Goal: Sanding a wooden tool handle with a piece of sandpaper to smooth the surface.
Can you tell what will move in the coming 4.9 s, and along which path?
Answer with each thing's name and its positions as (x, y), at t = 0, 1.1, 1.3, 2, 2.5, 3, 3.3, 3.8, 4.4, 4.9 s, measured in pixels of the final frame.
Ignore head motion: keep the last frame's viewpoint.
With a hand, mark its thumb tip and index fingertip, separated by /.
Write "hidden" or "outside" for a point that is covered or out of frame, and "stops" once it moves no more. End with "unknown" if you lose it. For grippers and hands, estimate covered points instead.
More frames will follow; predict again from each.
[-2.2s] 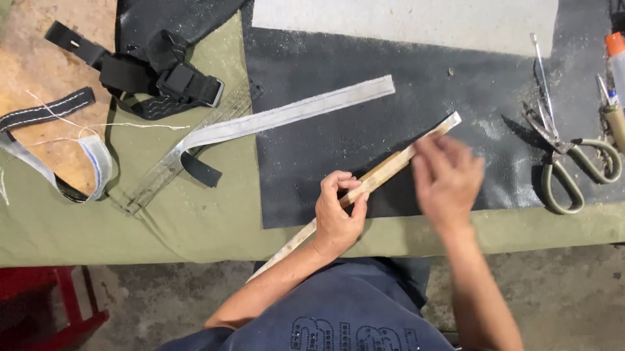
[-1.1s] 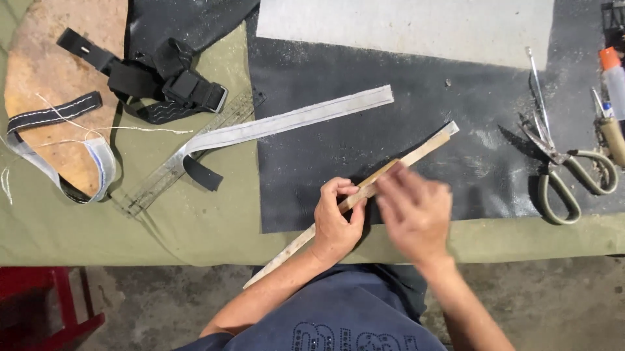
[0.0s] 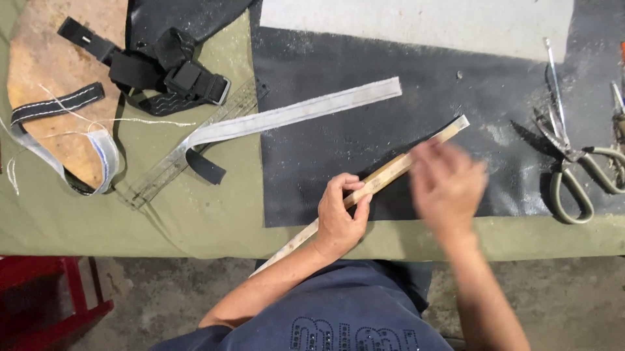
small reddish-brown sandpaper piece: (426, 149) (402, 160) (436, 138) (434, 151) (411, 169) (412, 157) (407, 156) (400, 166) (417, 150) (424, 145)
right hand: (416, 161)/(415, 149) (391, 176)/(387, 163) (424, 152)/(428, 139) (424, 165)/(426, 152) (398, 187)/(400, 173) (403, 169)/(399, 160) (396, 171)/(395, 161) (388, 183)/(387, 172) (409, 164)/(406, 155) (414, 161)/(413, 149)

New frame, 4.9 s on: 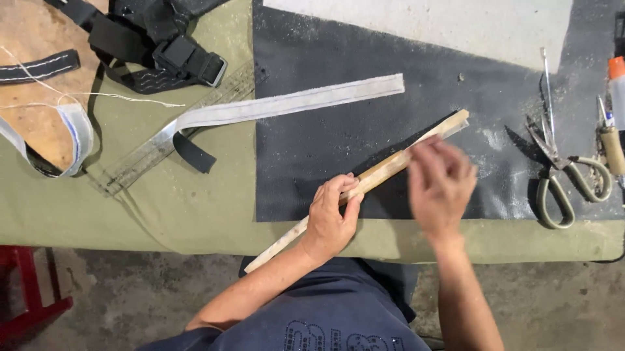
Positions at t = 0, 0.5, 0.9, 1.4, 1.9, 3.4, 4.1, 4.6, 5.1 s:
long thin beige strip: (356, 190) (357, 189) (358, 184) (358, 186) (356, 194) (365, 185) (364, 186) (380, 177) (384, 177)
small reddish-brown sandpaper piece: (426, 145) (399, 163) (382, 163) (421, 146) (425, 153) (387, 164) (414, 158) (433, 149) (414, 160)
right hand: (414, 161)/(415, 149) (381, 179)/(384, 166) (367, 185)/(366, 173) (405, 161)/(407, 148) (411, 169)/(413, 158) (374, 187)/(373, 176) (402, 175)/(403, 165) (420, 165)/(420, 153) (401, 173)/(401, 165)

